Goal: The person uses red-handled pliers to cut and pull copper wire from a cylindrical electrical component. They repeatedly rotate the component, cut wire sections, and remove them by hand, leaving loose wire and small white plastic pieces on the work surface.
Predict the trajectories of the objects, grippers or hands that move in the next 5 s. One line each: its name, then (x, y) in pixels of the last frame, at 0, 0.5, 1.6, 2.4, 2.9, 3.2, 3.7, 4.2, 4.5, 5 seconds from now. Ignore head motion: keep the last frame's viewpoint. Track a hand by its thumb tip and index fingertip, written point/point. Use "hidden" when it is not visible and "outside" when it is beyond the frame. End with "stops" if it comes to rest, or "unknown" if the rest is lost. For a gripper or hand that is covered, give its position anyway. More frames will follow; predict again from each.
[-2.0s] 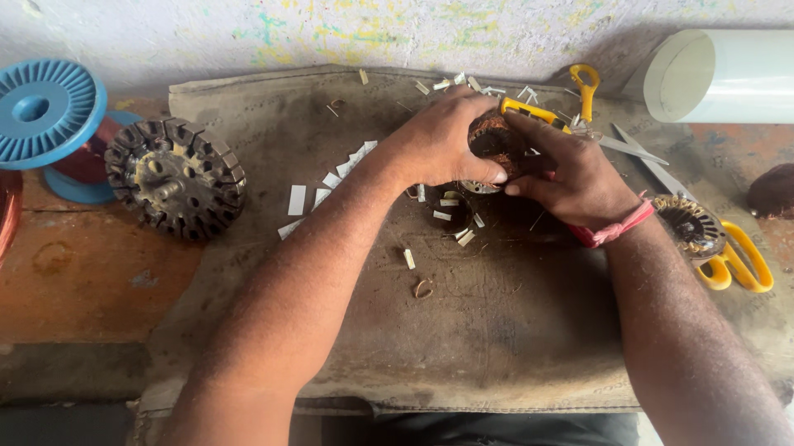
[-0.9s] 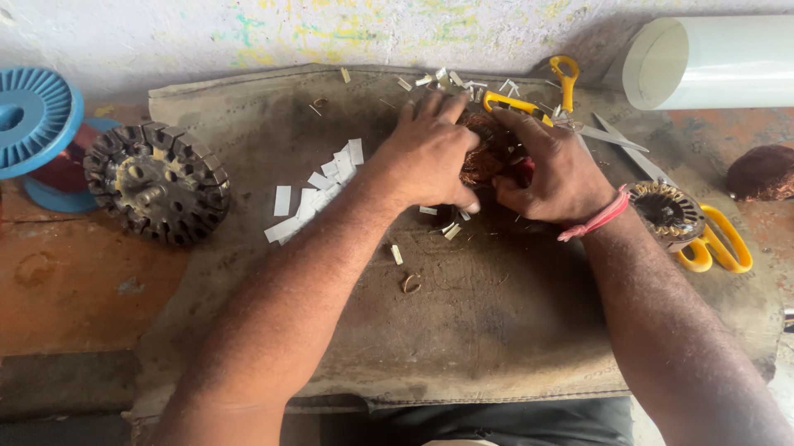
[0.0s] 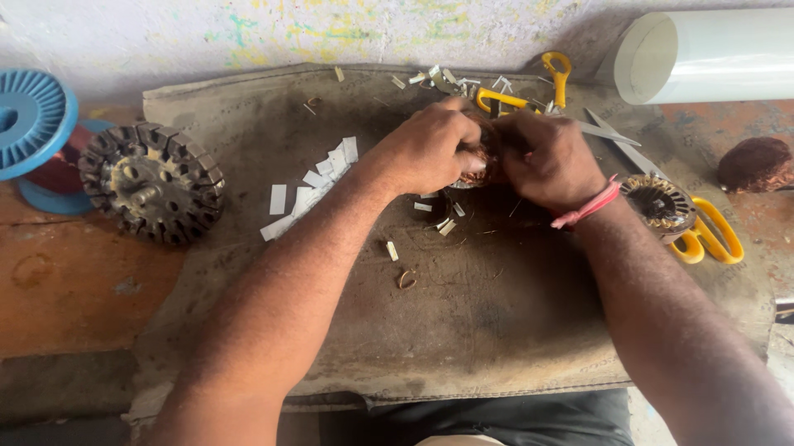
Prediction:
small stator with loose copper windings: (481, 151) (480, 148) (481, 154) (485, 147) (473, 152) (466, 156) (468, 143) stops
left hand: (484, 169)/(469, 160) (460, 158)/(451, 157) (467, 177)/(463, 160) (479, 202)/(461, 171) (475, 134)/(473, 91) (491, 120)/(471, 108) (493, 98)/(468, 82) (487, 98)/(467, 91) (483, 93)/(461, 92) (491, 96)/(466, 87)
right hand: (507, 151)/(495, 127) (478, 169)/(489, 123) (504, 168)/(492, 126) (486, 175)/(494, 131) (467, 192)/(469, 164) (462, 194)/(480, 171) (457, 183)/(461, 156) (453, 183)/(470, 166) (450, 183)/(479, 171) (454, 177)/(473, 157)

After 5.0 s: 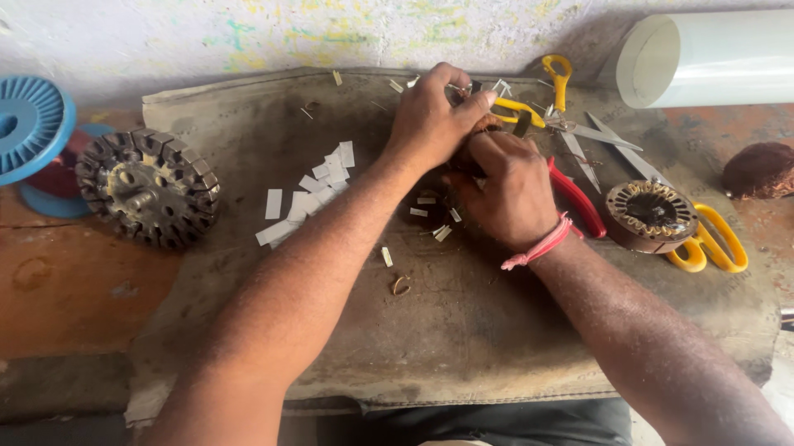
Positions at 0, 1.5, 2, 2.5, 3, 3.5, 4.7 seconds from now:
small stator with loose copper windings: (469, 140) (475, 137) (475, 135) (478, 133) (469, 147) (467, 116) (463, 79)
red-handled pliers: (562, 183) (562, 183) (562, 183) (562, 183) (562, 183) (546, 167) (522, 153)
left hand: (490, 97)/(466, 88) (485, 89)/(472, 90) (489, 92)/(472, 86) (491, 95)/(479, 82) (476, 106)/(473, 96) (461, 87)/(430, 75) (479, 92)/(439, 56)
right hand: (451, 180)/(470, 160) (457, 170)/(480, 164) (464, 167)/(472, 152) (465, 160)/(469, 150) (523, 139)/(549, 130) (538, 180)/(556, 174) (520, 196)/(530, 157)

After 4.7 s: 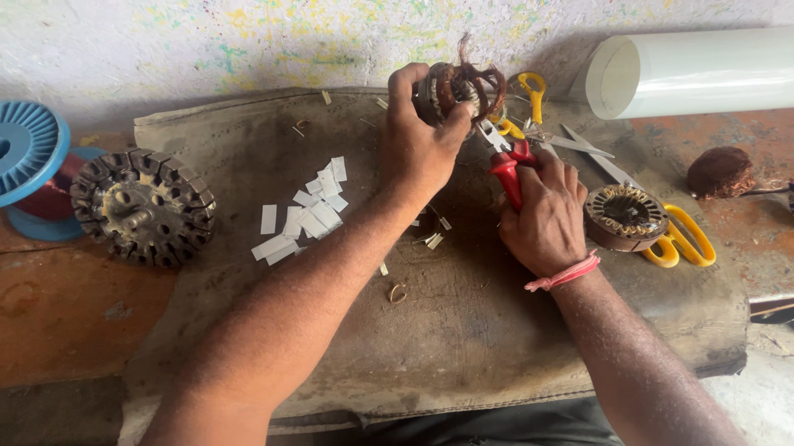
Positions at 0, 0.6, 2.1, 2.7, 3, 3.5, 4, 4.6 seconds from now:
small stator with loose copper windings: (449, 97) (443, 97) (426, 100) (456, 116) (433, 108) (433, 122) (400, 109) (435, 153)
red-handled pliers: (510, 165) (497, 171) (481, 169) (490, 205) (488, 190) (553, 150) (543, 151) (529, 179)
left hand: (464, 109)/(425, 76) (447, 106)/(414, 71) (429, 98)/(405, 72) (443, 102)/(463, 72) (434, 108)/(423, 73) (436, 118)/(428, 87) (397, 101)/(393, 85) (426, 148)/(437, 121)
right hand: (506, 205)/(514, 169) (490, 209)/(507, 195) (504, 211)/(499, 162) (515, 222)/(499, 229) (494, 216)/(477, 209) (566, 199)/(534, 161) (561, 166)/(543, 169) (495, 185)/(527, 140)

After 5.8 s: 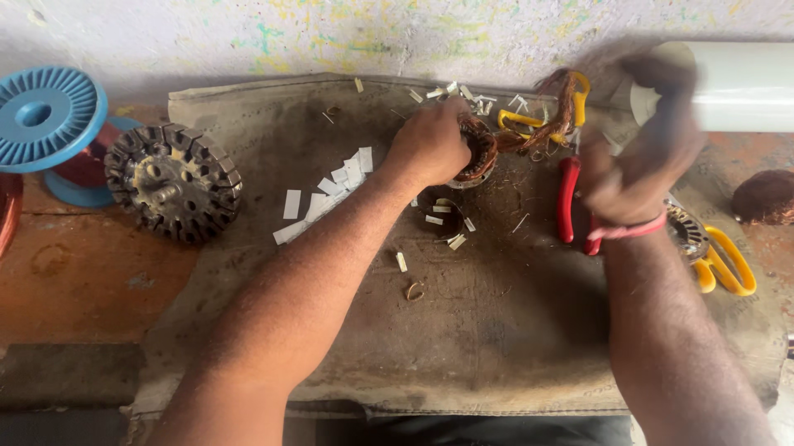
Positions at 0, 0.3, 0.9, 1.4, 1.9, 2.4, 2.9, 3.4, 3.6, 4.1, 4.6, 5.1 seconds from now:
left hand: (458, 147)/(462, 113) (454, 146)/(462, 109) (452, 151)/(457, 105) (448, 146)/(455, 105) (476, 142)/(469, 110) (493, 118)/(484, 107) (474, 98)/(459, 115) (456, 100)/(466, 112) (455, 100)/(469, 112) (476, 90)/(460, 86) (491, 193)/(464, 94) (480, 185)/(472, 96)
right hand: (598, 111)/(626, 60) (510, 151)/(508, 132) (525, 133)/(547, 135) (542, 144)/(556, 133) (575, 118)/(591, 98) (476, 194)/(495, 170) (474, 186)/(488, 173) (466, 183)/(484, 162) (465, 184)/(483, 163) (460, 182)/(483, 167) (534, 127)/(528, 107) (496, 159)/(497, 109)

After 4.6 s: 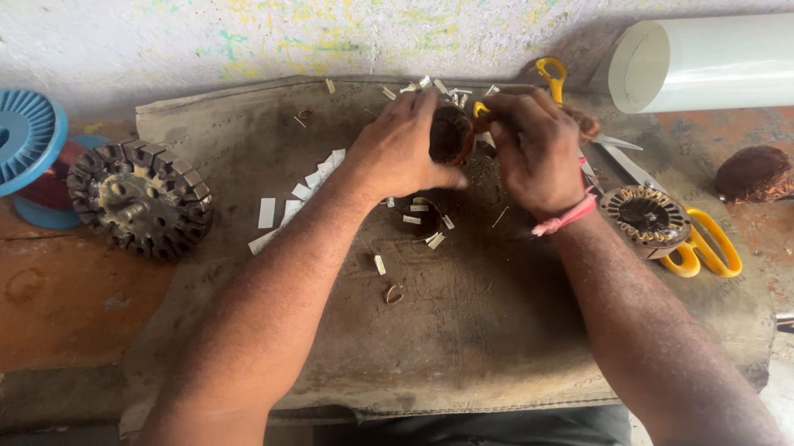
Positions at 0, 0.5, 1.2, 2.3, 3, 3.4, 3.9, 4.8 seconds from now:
left hand: (466, 188)/(432, 89) (454, 180)/(440, 91) (462, 168)/(426, 95) (436, 187)/(444, 101) (432, 181)/(442, 110) (426, 176)/(445, 109) (451, 181)/(441, 106) (441, 153)/(422, 117)
right hand: (500, 119)/(492, 99) (466, 154)/(462, 103) (464, 151)/(461, 100) (475, 141)/(484, 119) (451, 198)/(445, 162) (449, 184)/(445, 171) (453, 185)/(454, 165) (448, 183)/(457, 160)

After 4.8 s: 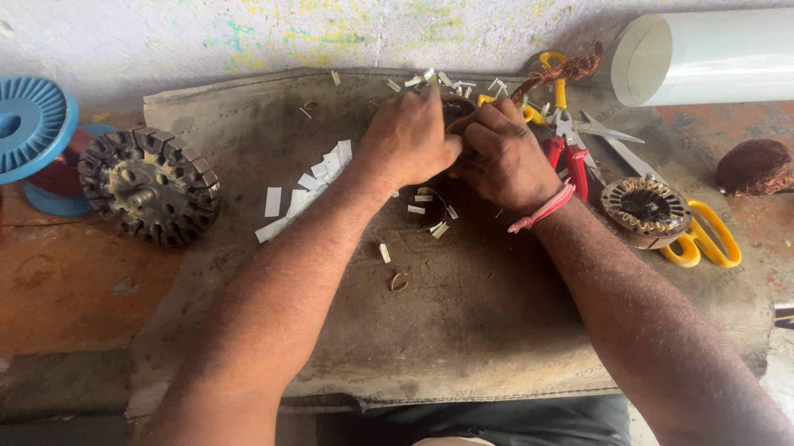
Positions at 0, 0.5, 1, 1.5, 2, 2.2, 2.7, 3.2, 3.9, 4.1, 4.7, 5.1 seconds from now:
left hand: (447, 142)/(428, 105) (444, 132)/(446, 106) (429, 126)/(429, 85) (460, 171)/(446, 117) (461, 163)/(445, 131) (459, 161)/(444, 131) (452, 145)/(457, 124) (452, 136)/(447, 121) (433, 158)/(439, 132) (437, 154)/(443, 136) (442, 160)/(441, 149) (443, 158)/(440, 142)
right hand: (454, 171)/(463, 148) (453, 176)/(458, 144) (461, 175)/(468, 151) (467, 153)/(457, 116) (477, 158)/(457, 112) (474, 157)/(464, 111) (473, 137)/(478, 122) (475, 130)/(486, 120) (468, 141)/(452, 114) (468, 145)/(448, 122) (472, 147)/(469, 137) (469, 158)/(459, 139)

